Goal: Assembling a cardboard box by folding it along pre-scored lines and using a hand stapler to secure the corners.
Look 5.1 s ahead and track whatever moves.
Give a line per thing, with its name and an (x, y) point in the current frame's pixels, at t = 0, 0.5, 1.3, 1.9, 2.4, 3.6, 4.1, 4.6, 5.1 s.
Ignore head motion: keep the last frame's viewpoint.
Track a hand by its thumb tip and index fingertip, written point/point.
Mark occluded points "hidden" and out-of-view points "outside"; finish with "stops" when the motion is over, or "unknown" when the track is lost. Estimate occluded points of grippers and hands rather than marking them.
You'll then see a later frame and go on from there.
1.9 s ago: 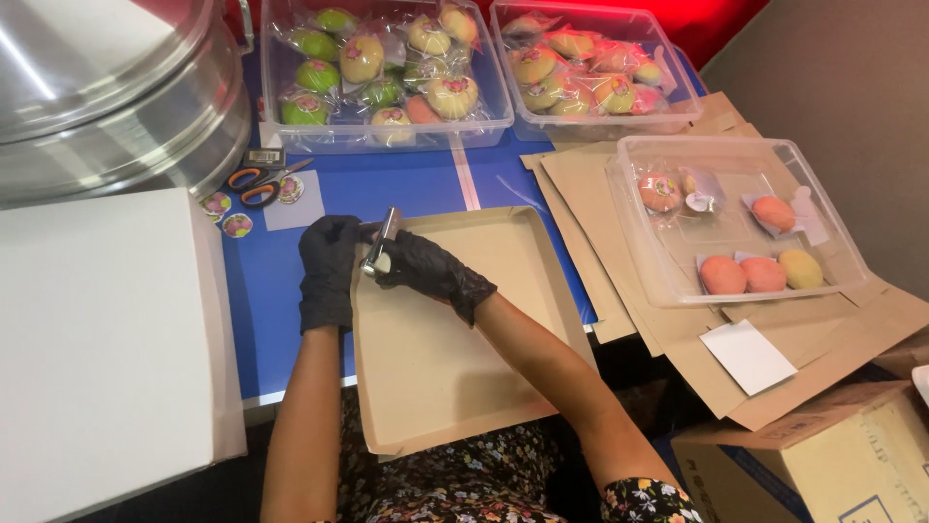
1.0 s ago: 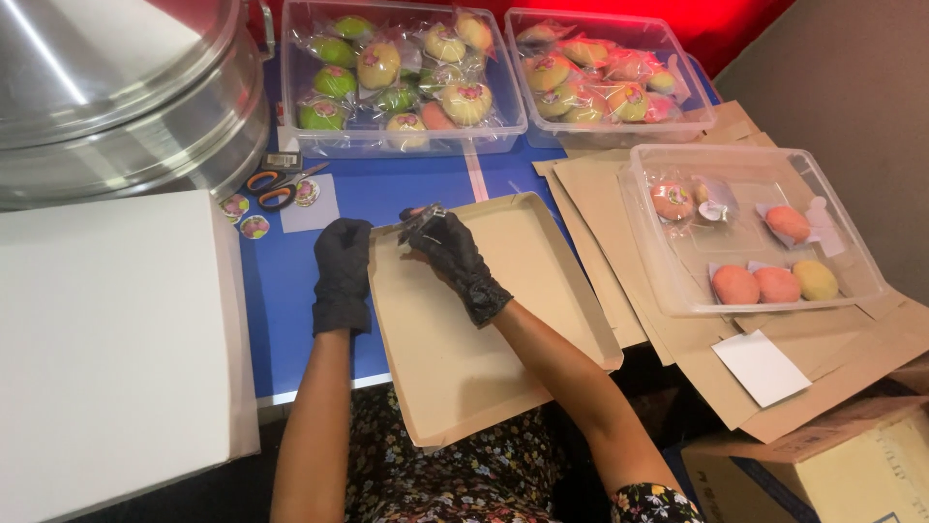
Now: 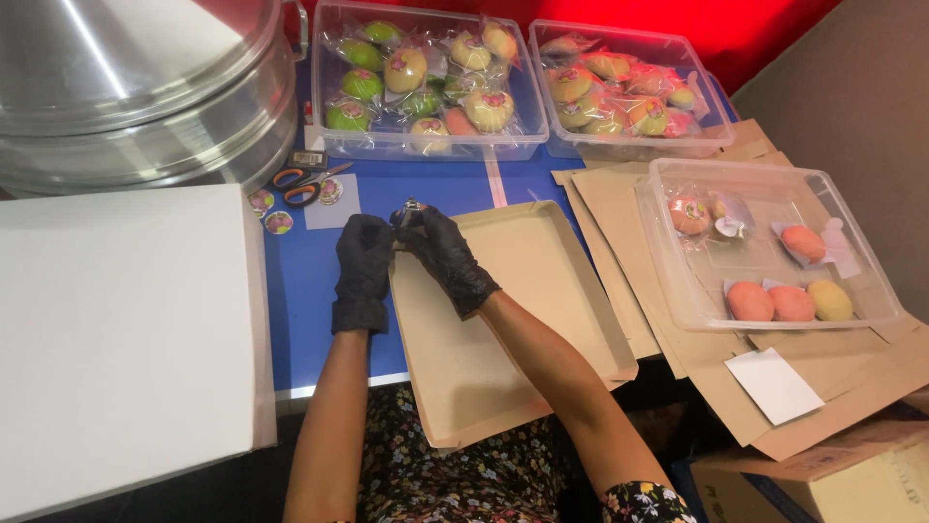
folded cardboard box tray: (508, 328) (508, 326) (501, 341) (500, 343) (476, 317) (458, 288) (469, 362) (461, 343) (468, 365)
metal hand stapler: (408, 215) (408, 219) (410, 221) (437, 206) (557, 198) (629, 249) (614, 242) (608, 258) (521, 233)
left hand: (388, 224)/(380, 219) (412, 243)/(385, 205) (409, 246)/(389, 229) (388, 232)/(377, 206) (357, 231)/(359, 215) (589, 411)/(580, 364) (513, 266)/(518, 236) (460, 250)/(461, 218) (417, 233)/(412, 234)
right hand: (387, 228)/(392, 222) (404, 219)/(398, 214) (390, 236)/(392, 226) (419, 217)/(425, 204) (535, 204)/(541, 192) (611, 235)/(618, 235) (587, 239)/(599, 232) (581, 259)/(596, 246) (501, 239)/(509, 235)

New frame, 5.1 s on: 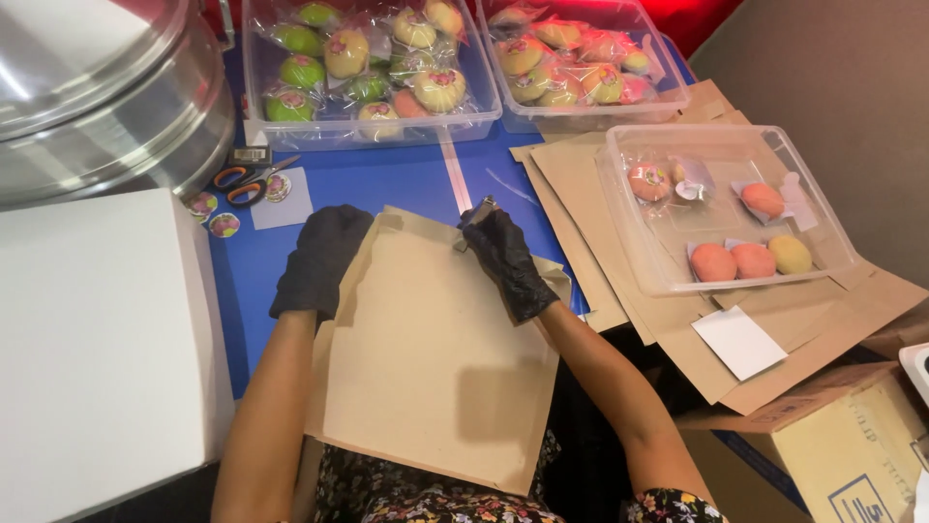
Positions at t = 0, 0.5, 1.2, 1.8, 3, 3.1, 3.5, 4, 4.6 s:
folded cardboard box tray: (433, 353) (436, 358) (429, 321) (462, 325) (459, 327) (459, 325) (466, 329) stops
metal hand stapler: (478, 215) (480, 223) (432, 190) (385, 230) (374, 210) (371, 206) (374, 211) stops
left hand: (370, 224)/(366, 225) (392, 229)/(384, 209) (347, 191)/(347, 194) (351, 214)/(351, 213) (353, 222)/(349, 218) (353, 222)/(349, 218) (351, 224)/(349, 216) (382, 249)/(364, 213) (382, 251)/(365, 199)
right hand: (457, 223)/(466, 218) (462, 237)/(468, 222) (411, 208)/(410, 189) (356, 234)/(358, 233) (350, 226)/(354, 219) (350, 219)/(350, 215) (352, 229)/(359, 220) (360, 228)/(362, 222) (365, 205)/(362, 216)

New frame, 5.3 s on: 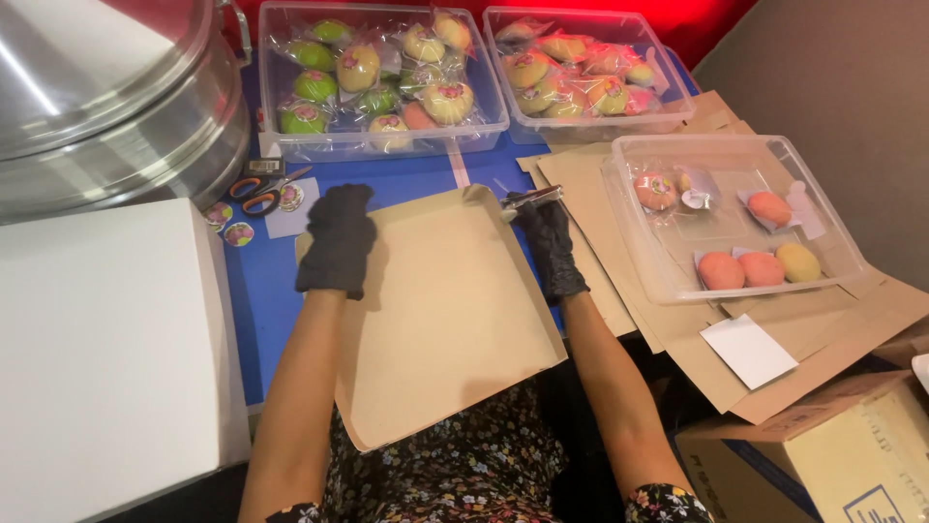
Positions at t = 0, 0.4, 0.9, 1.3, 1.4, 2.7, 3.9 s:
folded cardboard box tray: (443, 317) (421, 327) (386, 354) (391, 353) (391, 353) (393, 352) (391, 344)
metal hand stapler: (533, 199) (507, 206) (511, 205) (504, 206) (494, 206) (474, 200) (486, 227)
left hand: (363, 219)/(372, 199) (420, 220)/(422, 201) (454, 219)/(456, 206) (447, 222)/(441, 214) (445, 219)/(440, 210) (466, 226)/(450, 195) (448, 213)/(444, 212)
right hand: (506, 194)/(516, 187) (493, 210)/(497, 195) (495, 204)/(496, 197) (500, 200)/(494, 186) (472, 216)/(478, 188) (453, 213)/(451, 208) (472, 243)/(489, 225)

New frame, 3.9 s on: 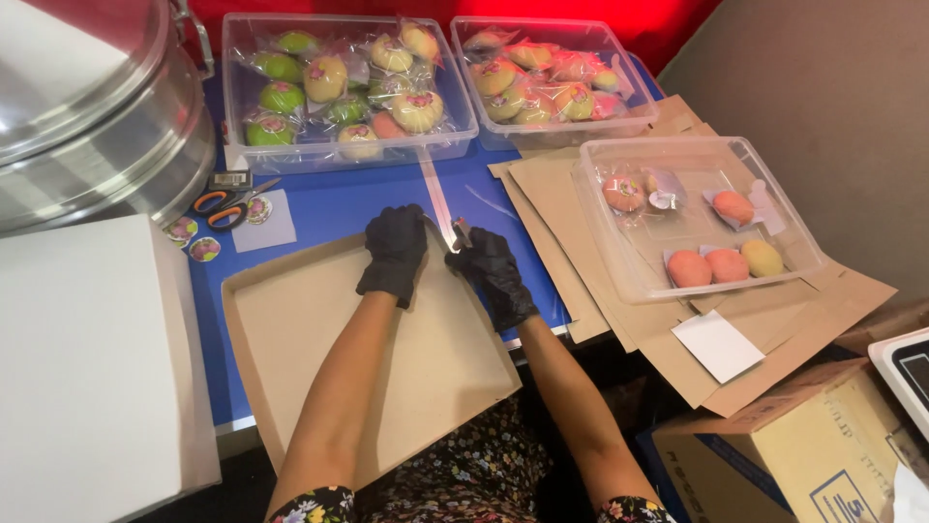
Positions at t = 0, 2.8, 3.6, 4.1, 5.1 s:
folded cardboard box tray: (370, 356) (129, 340) stops
metal hand stapler: (457, 235) (537, 228) (607, 200) (613, 189) (395, 219)
left hand: (422, 222)/(418, 221) (121, 198)/(103, 127) (569, 266)/(557, 246) (559, 224)/(552, 231) (559, 266)/(550, 252)
right hand: (444, 251)/(461, 233) (512, 229)/(518, 225) (592, 222)/(612, 202) (603, 215)/(618, 196) (379, 256)/(394, 227)

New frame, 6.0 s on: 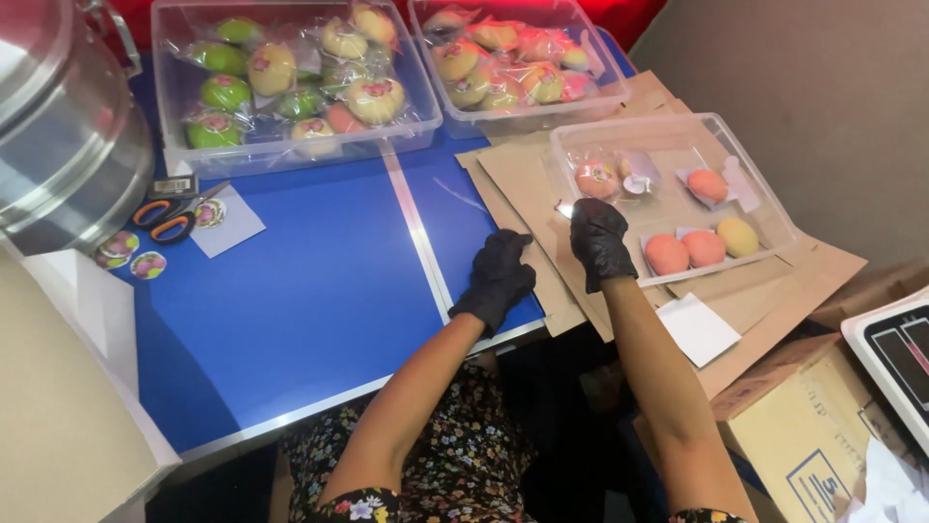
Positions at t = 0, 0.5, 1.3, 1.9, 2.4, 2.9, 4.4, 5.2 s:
metal hand stapler: (566, 211) (594, 186) (581, 204) (631, 193) (612, 202) (679, 149) (627, 182) (566, 229)
flat scored cardboard sheet: (646, 302) (646, 302) (646, 302) (643, 280) (629, 286) (659, 259) (619, 211) (610, 311)
clear plastic tub with a few pink and yellow buns: (672, 196) (672, 189) (671, 195) (684, 187) (682, 195) (673, 161) (692, 177) (659, 198)
left hand: (528, 273)/(527, 242) (552, 239)/(521, 226) (542, 241)/(538, 244) (594, 220)/(557, 188) (579, 228)/(570, 230) (590, 162)/(590, 168) (640, 327)/(646, 290) (573, 238)/(554, 201)
right hand: (569, 213)/(584, 208) (596, 221)/(606, 197) (587, 218)/(591, 213) (629, 228)/(637, 212) (613, 231)/(622, 209) (674, 206)/(684, 179) (617, 215)/(631, 176) (561, 267)/(571, 231)

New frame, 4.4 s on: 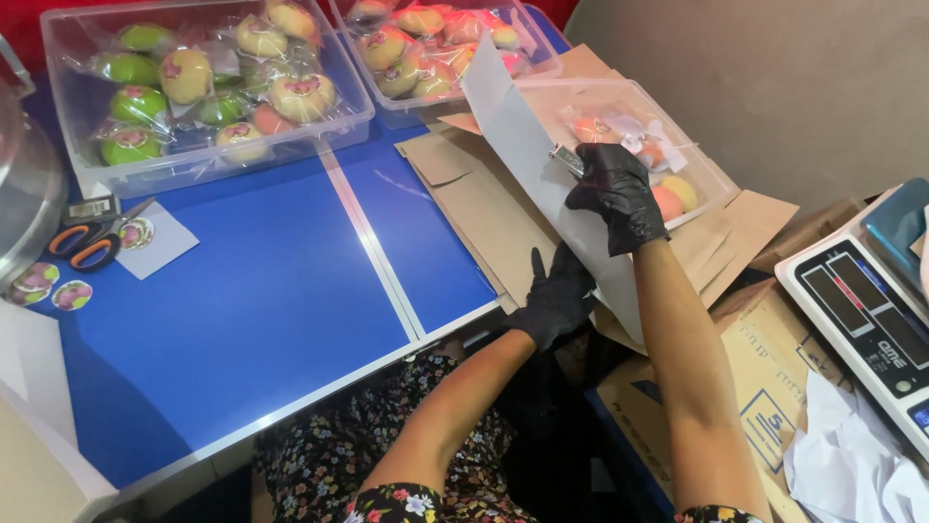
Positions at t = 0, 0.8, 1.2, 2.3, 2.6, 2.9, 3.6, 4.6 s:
metal hand stapler: (568, 160) (515, 212) (520, 216) (520, 227) (521, 220) (542, 217) (527, 228) (457, 215)
flat scored cardboard sheet: (559, 189) (565, 288) (559, 283) (526, 274) (521, 275) (538, 273) (340, 306) (358, 338)
clear plastic tub with a few pink and yellow buns: (627, 148) (597, 172) (603, 171) (612, 175) (614, 179) (629, 176) stops
left hand: (596, 300)/(599, 263) (526, 220)/(504, 186) (502, 188)/(485, 176) (483, 225)/(469, 196) (490, 247)/(483, 200) (490, 216)/(498, 175) (198, 305)/(206, 306) (226, 285)/(208, 261)
right hand: (563, 193)/(571, 153) (514, 251)/(520, 214) (532, 241)/(538, 213) (523, 255)/(534, 222) (526, 229)/(534, 231) (548, 224)/(556, 214) (540, 222)/(546, 228) (456, 235)/(467, 212)

